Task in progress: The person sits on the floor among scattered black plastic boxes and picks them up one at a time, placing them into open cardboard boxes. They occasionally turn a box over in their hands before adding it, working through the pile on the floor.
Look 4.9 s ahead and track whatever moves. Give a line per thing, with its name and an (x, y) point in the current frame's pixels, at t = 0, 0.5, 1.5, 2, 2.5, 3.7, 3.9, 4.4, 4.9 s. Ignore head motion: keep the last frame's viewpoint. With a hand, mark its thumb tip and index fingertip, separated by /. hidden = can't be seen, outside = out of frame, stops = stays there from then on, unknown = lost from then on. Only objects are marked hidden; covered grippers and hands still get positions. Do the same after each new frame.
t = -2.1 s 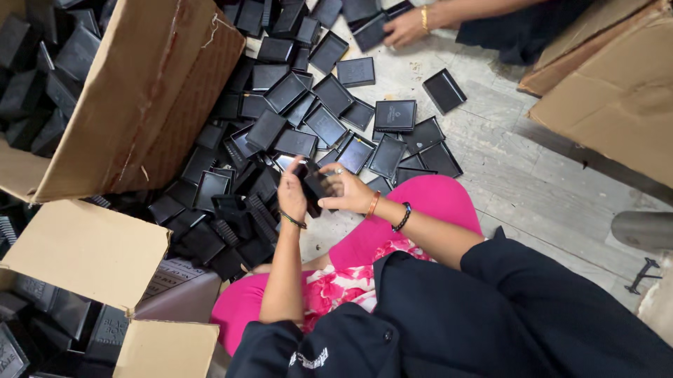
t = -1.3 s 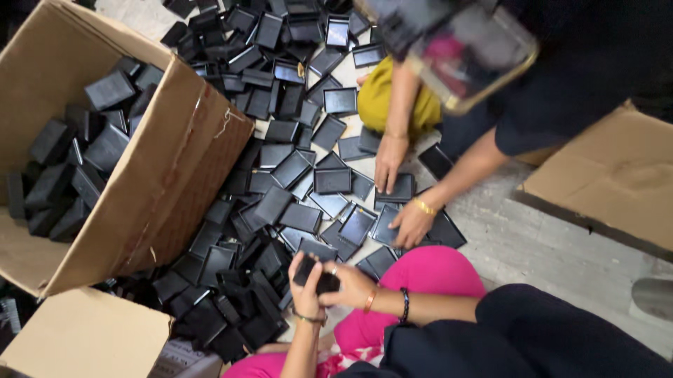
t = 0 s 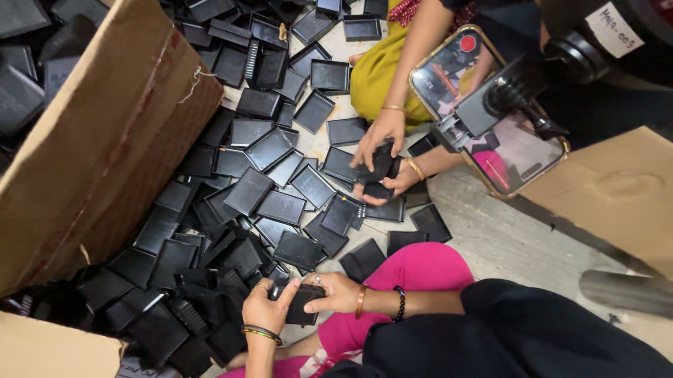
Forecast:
black plastic box: (299, 302) (293, 319) (297, 320) (302, 324) (300, 330) hidden hidden hidden hidden
black plastic box: (340, 214) (340, 214) (340, 214) (340, 214) (340, 214) (340, 214) (340, 214) (306, 247) (251, 284)
left hand: (296, 280)/(275, 289) (289, 296)/(269, 305) (294, 296)/(273, 307) (300, 298)/(280, 315) (296, 304)/(281, 317) unknown
right hand: (308, 310)/(298, 291) (303, 327)/(291, 305) (307, 331)/(296, 310) (314, 335)/(307, 313) (312, 337)/(305, 313) outside (349, 349)/(349, 332) outside/(302, 366) (333, 243)/(329, 239)

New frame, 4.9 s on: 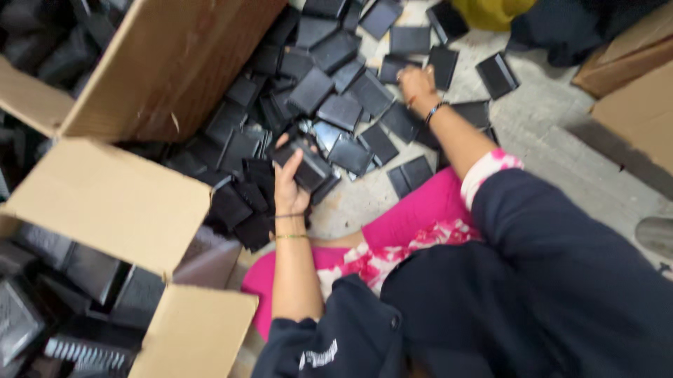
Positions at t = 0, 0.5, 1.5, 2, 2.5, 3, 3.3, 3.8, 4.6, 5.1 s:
black plastic box: (303, 165) (324, 158) (310, 180) (271, 122) hidden hidden hidden hidden hidden hidden
black plastic box lid: (397, 69) (318, 145) hidden hidden hidden hidden hidden hidden hidden hidden
black plastic box: (340, 111) (340, 111) (340, 111) (340, 111) (340, 111) (339, 111) (313, 170) (310, 172) (330, 145) (338, 131)
black plastic box lid: (439, 142) (439, 142) (439, 142) (439, 142) (439, 142) (439, 142) (439, 142) (434, 152) (356, 144) hidden
left hand: (300, 154)/(290, 138) (314, 159)/(317, 162) (304, 165)/(291, 145) (255, 167)/(262, 152) (275, 163)/(287, 158) (292, 162)/(299, 156) (276, 178)/(288, 151) (272, 168)/(284, 158) (305, 168)/(311, 168) (305, 166)/(315, 166)
right hand: (394, 73)/(390, 71) (338, 148)/(336, 135) (319, 193)/(315, 165) (288, 134)/(302, 96) (312, 105)/(318, 84) (323, 149)/(336, 125) (331, 182)/(322, 190) (406, 132)/(414, 127) (368, 157)/(363, 156) (325, 185)/(330, 154)

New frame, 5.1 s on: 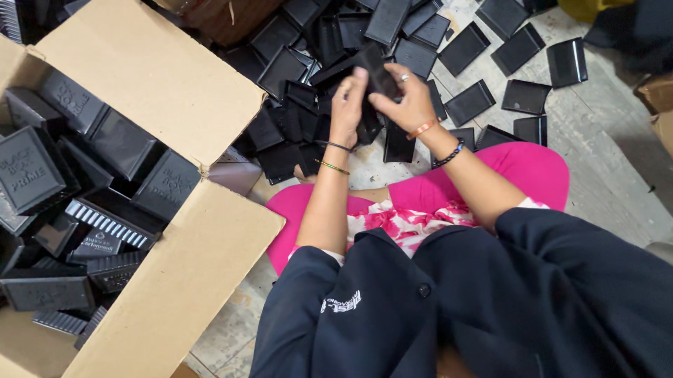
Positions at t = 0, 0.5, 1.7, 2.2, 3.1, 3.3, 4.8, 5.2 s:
black plastic box: (376, 73) (358, 97) hidden hidden hidden hidden hidden hidden
black plastic box: hidden hidden (372, 89) (378, 86) (352, 105) (353, 102) hidden hidden
black plastic box: hidden hidden hidden hidden hidden hidden (357, 148) (387, 130)
left hand: (356, 75)/(364, 81) (337, 71)/(343, 60) (298, 83)/(326, 79) (360, 93)/(356, 82) (327, 81)/(343, 72) (321, 79)/(341, 68) (386, 134)/(386, 118) (382, 130)/(383, 115)
right hand: (375, 98)/(389, 65) (351, 122)/(360, 93) (403, 100)/(411, 95) (389, 115)/(389, 112) (351, 110)/(357, 82) (353, 108)/(360, 81) unknown

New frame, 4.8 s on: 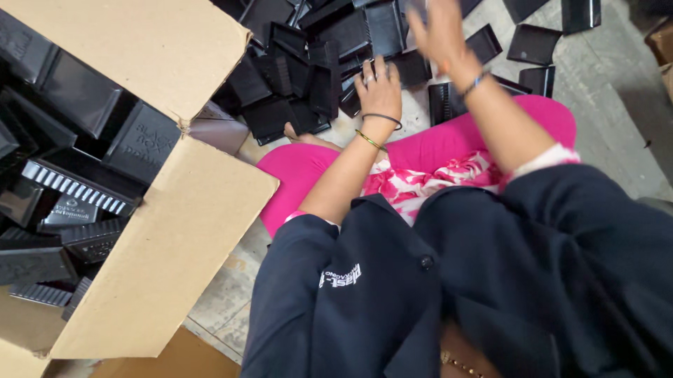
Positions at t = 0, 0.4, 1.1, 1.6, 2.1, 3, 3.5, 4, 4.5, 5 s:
black plastic box: (357, 97) (391, 76) (343, 45) (326, 47) (328, 47) (352, 52) outside hidden hidden hidden
black plastic box: hidden hidden hidden hidden hidden hidden hidden hidden (349, 35) (337, 41)
left hand: (390, 81)/(390, 62) (385, 76)/(386, 58) (299, 0)/outside (276, 4)/outside (286, 2)/outside (310, 15)/(344, 20) (294, 12)/(311, 6) (282, 8)/(306, 5) (329, 1)/(355, 13) (326, 14)/outside

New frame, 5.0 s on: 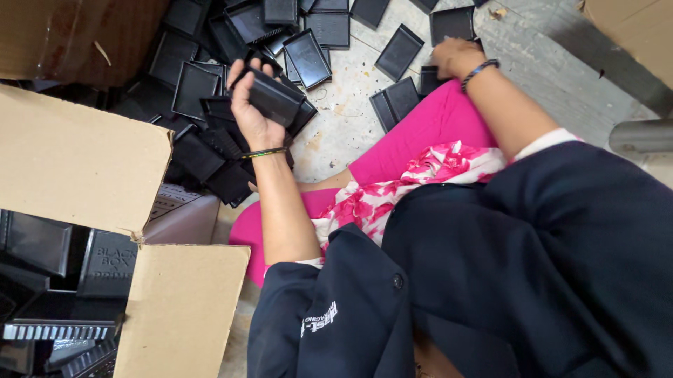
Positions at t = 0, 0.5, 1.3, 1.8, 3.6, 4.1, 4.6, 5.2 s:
black plastic box: (269, 97) (268, 97) (328, 81) (267, 103) (257, 29) hidden hidden hidden
black plastic box: hidden hidden hidden hidden hidden hidden (274, 65) (257, 77)
left hand: (249, 78)/(239, 63) (224, 76)/(235, 68) (306, 75)/(310, 77) (206, 87)/(244, 75) (235, 79)/(227, 65) (220, 87)/(228, 77) (275, 69)/(248, 52) (273, 74)/(265, 66)
right hand: (443, 73)/(440, 62) (423, 22)/(414, 5) (316, 52)/(313, 52) (353, 145)/(341, 115) (285, 62)/(287, 32) (261, 55)/(283, 44) (291, 83)/(292, 86) (316, 49)/(318, 44)

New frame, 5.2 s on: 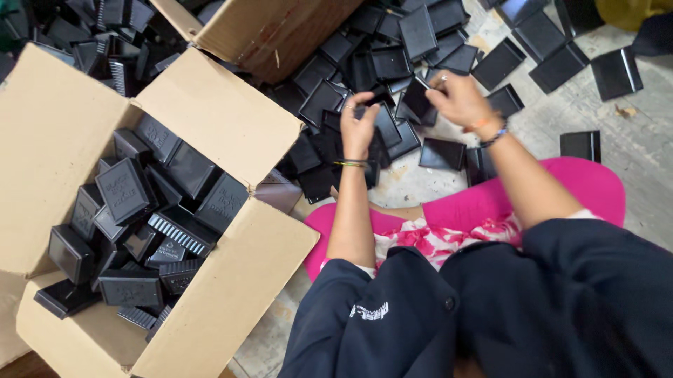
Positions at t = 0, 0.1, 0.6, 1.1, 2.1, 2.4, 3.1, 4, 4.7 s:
black plastic box: (366, 103) (373, 110) (394, 109) (388, 117) hidden hidden hidden hidden hidden
black plastic box: hidden hidden hidden hidden hidden hidden hidden (418, 96) (388, 107)
left hand: (380, 104)/(376, 96) (401, 106)/(401, 106) (365, 89)/(377, 90) (351, 92)/(377, 83) (314, 92)/(323, 86) (306, 104)/(316, 93) (375, 93)/(374, 92) (364, 93)/(351, 86) (384, 96)/(377, 80)
right hand: (425, 94)/(428, 91) (425, 89)/(422, 84) (404, 121)/(404, 97) (396, 128)/(393, 102) unknown

